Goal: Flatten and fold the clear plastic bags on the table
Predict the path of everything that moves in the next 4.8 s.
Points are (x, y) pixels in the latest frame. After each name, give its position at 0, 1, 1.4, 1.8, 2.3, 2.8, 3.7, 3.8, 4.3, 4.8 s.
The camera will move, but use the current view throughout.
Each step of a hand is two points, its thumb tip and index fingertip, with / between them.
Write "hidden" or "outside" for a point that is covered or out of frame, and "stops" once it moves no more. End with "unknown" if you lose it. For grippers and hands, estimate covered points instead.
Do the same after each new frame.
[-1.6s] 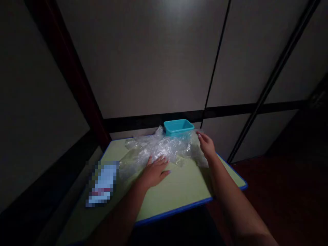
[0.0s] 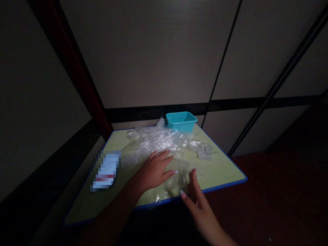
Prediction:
clear plastic bag: (172, 179) (167, 182) (168, 179) (168, 178) (168, 175) (172, 174) (169, 174) (169, 175) (167, 177) (165, 177)
left hand: (174, 173)/(175, 159) (172, 210)/(176, 181) (170, 208)/(168, 175) (172, 209)/(168, 173) (189, 209)/(184, 174) (177, 181)/(174, 164) (190, 199)/(183, 173) (188, 196)/(180, 172) (161, 211)/(157, 175) (153, 208)/(156, 186)
right hand: (183, 191)/(193, 169) (197, 185)/(201, 164) (158, 196)/(158, 172) (179, 181)/(179, 162) (177, 207)/(177, 172) (179, 207)/(177, 170) (181, 205)/(178, 171) (181, 205)/(178, 171) (180, 205)/(178, 169) (184, 202)/(179, 172)

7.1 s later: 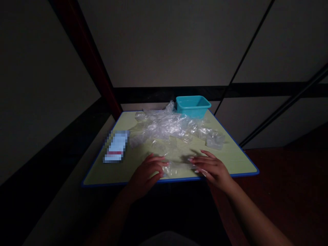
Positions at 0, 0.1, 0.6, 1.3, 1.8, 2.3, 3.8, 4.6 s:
clear plastic bag: (174, 161) (175, 164) (176, 170) (173, 160) stops
left hand: (162, 173)/(163, 176) (162, 178)/(162, 181) (159, 185)/(159, 187) (160, 182)/(163, 180) (171, 180)/(170, 156) (172, 190)/(169, 154) (171, 193)/(166, 154) (213, 182)/(197, 153)
right hand: (197, 169)/(192, 169) (197, 179)/(190, 173) (181, 165)/(170, 161) (171, 155)/(162, 148) (177, 152)/(172, 138) (179, 182)/(182, 161) (191, 156)/(193, 143) (189, 155)/(188, 141)

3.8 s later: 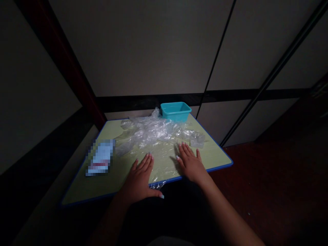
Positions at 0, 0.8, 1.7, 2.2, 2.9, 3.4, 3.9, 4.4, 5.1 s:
left hand: (161, 196)/(155, 158) (198, 178)/(182, 153) (146, 198)/(140, 167) (171, 168)/(173, 152) (153, 162)/(150, 151) (154, 165)/(149, 151) stops
right hand: (178, 157)/(179, 145) (176, 157)/(174, 144) (175, 155)/(173, 144) (163, 172)/(163, 154) (164, 180)/(163, 156) (160, 165)/(159, 151) (168, 160)/(169, 147) (168, 160)/(169, 147) unknown

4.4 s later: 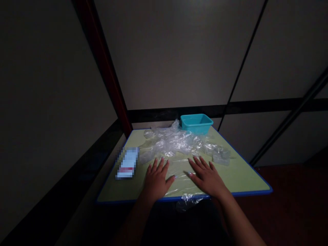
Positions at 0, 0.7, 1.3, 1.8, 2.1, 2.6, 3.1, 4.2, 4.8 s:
clear plastic bag: (180, 178) (181, 178) (182, 176) (183, 175) (183, 175) (186, 176) (188, 176) (182, 178) (182, 176)
left hand: (174, 177)/(169, 162) (172, 177)/(169, 162) (170, 175)/(167, 162) (179, 180)/(177, 164) (194, 180)/(193, 166) (179, 170)/(179, 158) (186, 186)/(185, 167) (156, 202)/(160, 195) (156, 195)/(161, 189)

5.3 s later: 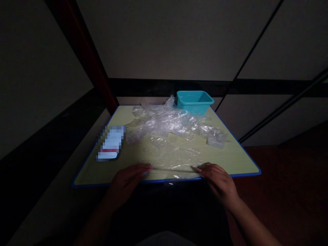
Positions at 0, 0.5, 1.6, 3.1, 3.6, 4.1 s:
clear plastic bag: (173, 159) (170, 155) (170, 155) (174, 156) (174, 154) (165, 153)
left hand: (145, 173)/(151, 169) (146, 155)/(150, 161) (148, 150)/(149, 155) (171, 164)/(169, 152) (167, 160)/(166, 147) (140, 167)/(136, 156)
right hand: (205, 178)/(197, 171) (195, 153)/(198, 162) (193, 152)/(193, 153) (190, 149)/(191, 151) stops

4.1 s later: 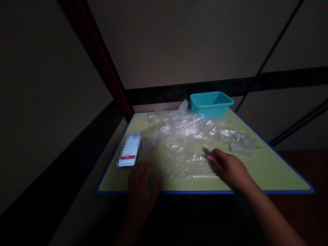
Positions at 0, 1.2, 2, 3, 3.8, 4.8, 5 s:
left hand: (158, 176)/(154, 165) (156, 172)/(159, 163) (156, 169)/(158, 169) (221, 211)/(207, 171) (193, 190)/(187, 163) (187, 206)/(190, 186) (202, 209)/(203, 186)
right hand: (210, 158)/(213, 162) (211, 155)/(213, 158) (212, 156)/(214, 158) (212, 156)/(214, 157) (211, 155)/(214, 158) (212, 155)/(213, 157) (212, 155)/(212, 155)

